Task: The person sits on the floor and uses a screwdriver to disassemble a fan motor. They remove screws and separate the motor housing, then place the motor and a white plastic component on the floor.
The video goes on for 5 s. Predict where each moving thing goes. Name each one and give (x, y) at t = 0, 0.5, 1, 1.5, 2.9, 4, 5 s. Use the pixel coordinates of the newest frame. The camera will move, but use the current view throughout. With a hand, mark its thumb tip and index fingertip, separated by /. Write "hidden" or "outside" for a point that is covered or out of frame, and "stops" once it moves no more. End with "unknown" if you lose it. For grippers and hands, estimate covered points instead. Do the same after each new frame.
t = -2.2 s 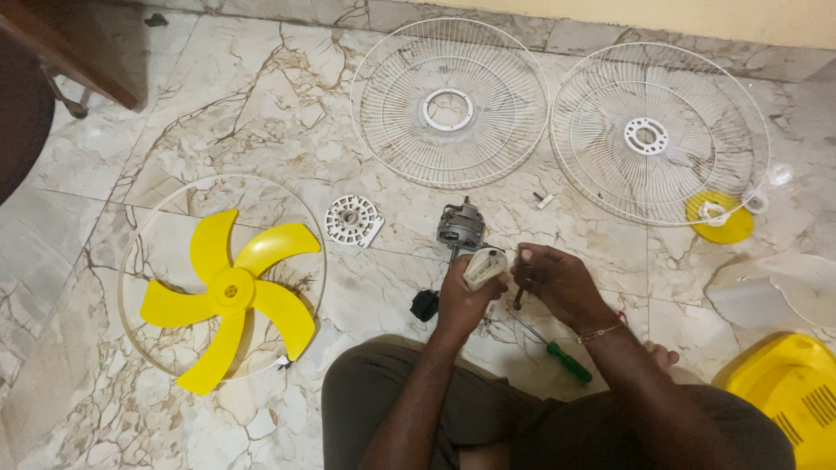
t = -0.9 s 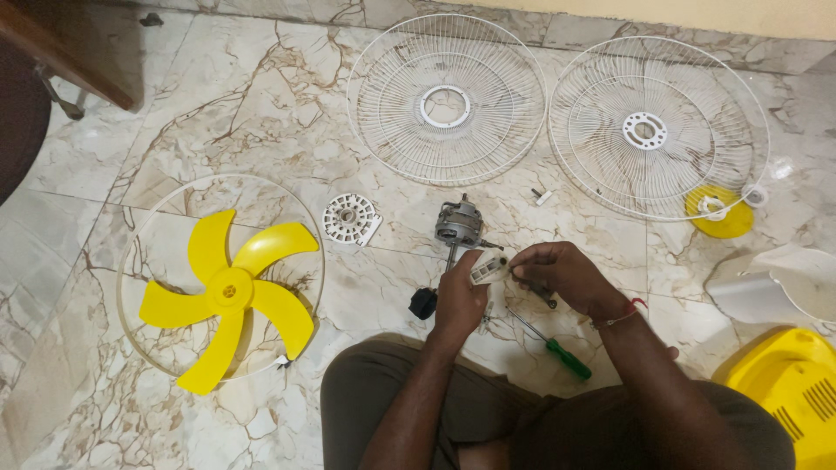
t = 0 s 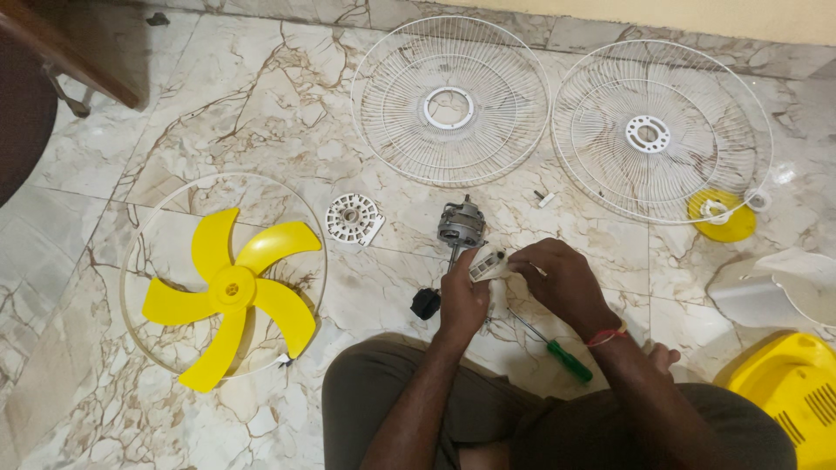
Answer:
white plastic gearbox housing: (489, 262) (490, 264) (483, 268) (482, 267) (471, 253) (485, 262) (482, 261)
green-handled screwdriver: (551, 346) (551, 346) (551, 346) (551, 346) (657, 204) (547, 230) (540, 234)
small metal link arm: (534, 269) (533, 269) (524, 273) (522, 273) (508, 281) (513, 288) (513, 290)
left hand: (485, 273)/(484, 246) (490, 273)/(492, 251) (508, 276)/(490, 255) (511, 279)/(491, 258) (498, 262)/(480, 244) (514, 275)/(491, 256) (513, 275)/(490, 257)
right hand: (515, 267)/(514, 261) (513, 268)/(515, 263) (510, 273)/(507, 266) (512, 275)/(509, 263) (684, 177)/(713, 147) (562, 226)/(584, 193) (556, 235)/(572, 205)

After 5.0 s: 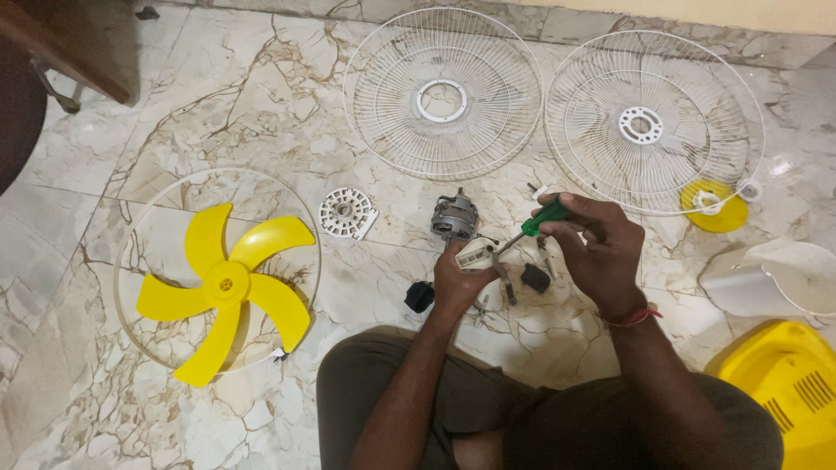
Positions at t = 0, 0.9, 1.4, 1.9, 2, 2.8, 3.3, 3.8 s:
small metal link arm: (507, 283) (507, 286) (508, 286) (508, 287) (508, 289) (508, 287) (510, 281) (508, 266)
right hand: (548, 227)/(563, 197) (550, 221)/(563, 194) (571, 209)/(574, 188) (554, 220)/(563, 194) (551, 221)/(562, 196) (553, 219)/(562, 194) (563, 213)/(561, 190) (551, 216)/(571, 192)

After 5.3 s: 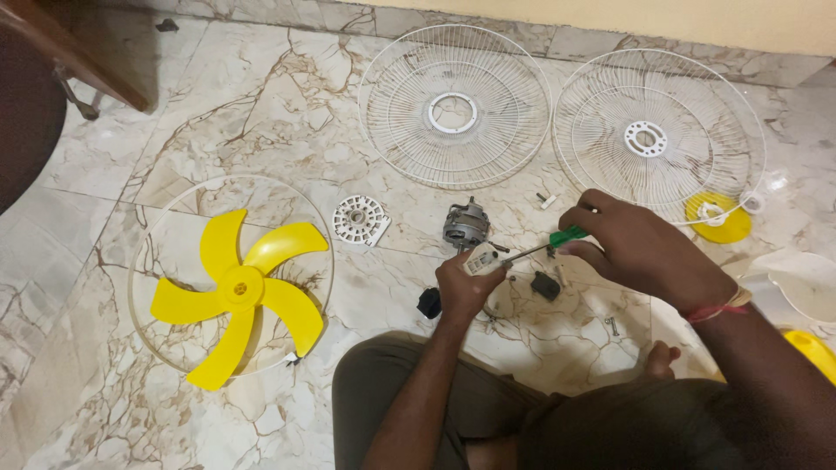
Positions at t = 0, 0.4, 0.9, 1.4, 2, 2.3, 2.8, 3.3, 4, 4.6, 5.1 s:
green-handled screwdriver: (555, 240) (553, 245) (554, 242) (552, 241) (561, 240) (559, 241) (564, 247) stops
right hand: (563, 244)/(566, 231) (566, 254)/(560, 237) (563, 255)/(560, 229) (561, 245)/(558, 231) (574, 250)/(572, 235) (570, 247)/(564, 233) (564, 243)/(574, 241) (573, 258)/(572, 243) (572, 267)/(560, 245) (566, 260)/(568, 248) (574, 269)/(566, 248)

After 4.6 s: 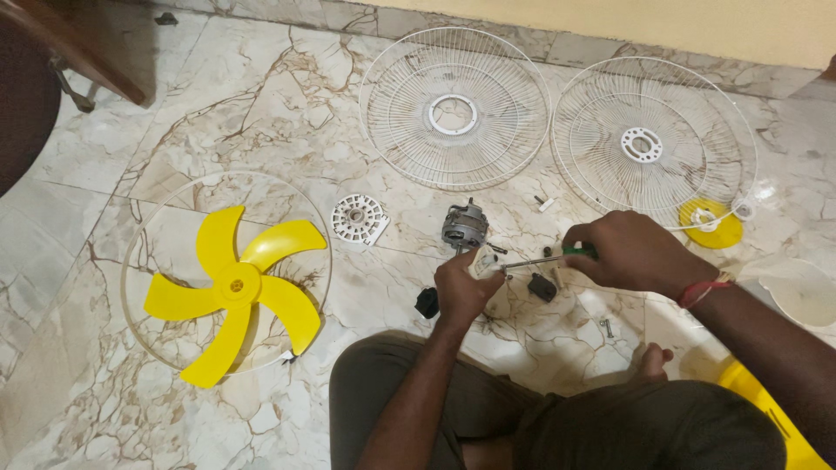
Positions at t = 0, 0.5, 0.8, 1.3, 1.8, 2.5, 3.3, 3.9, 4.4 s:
right hand: (565, 262)/(567, 251) (573, 272)/(565, 251) (570, 274)/(586, 267) (573, 265)/(569, 251) (566, 274)/(566, 252) (566, 269)/(561, 248) (563, 270)/(568, 251) (564, 268)/(567, 245) (565, 267)/(562, 248)

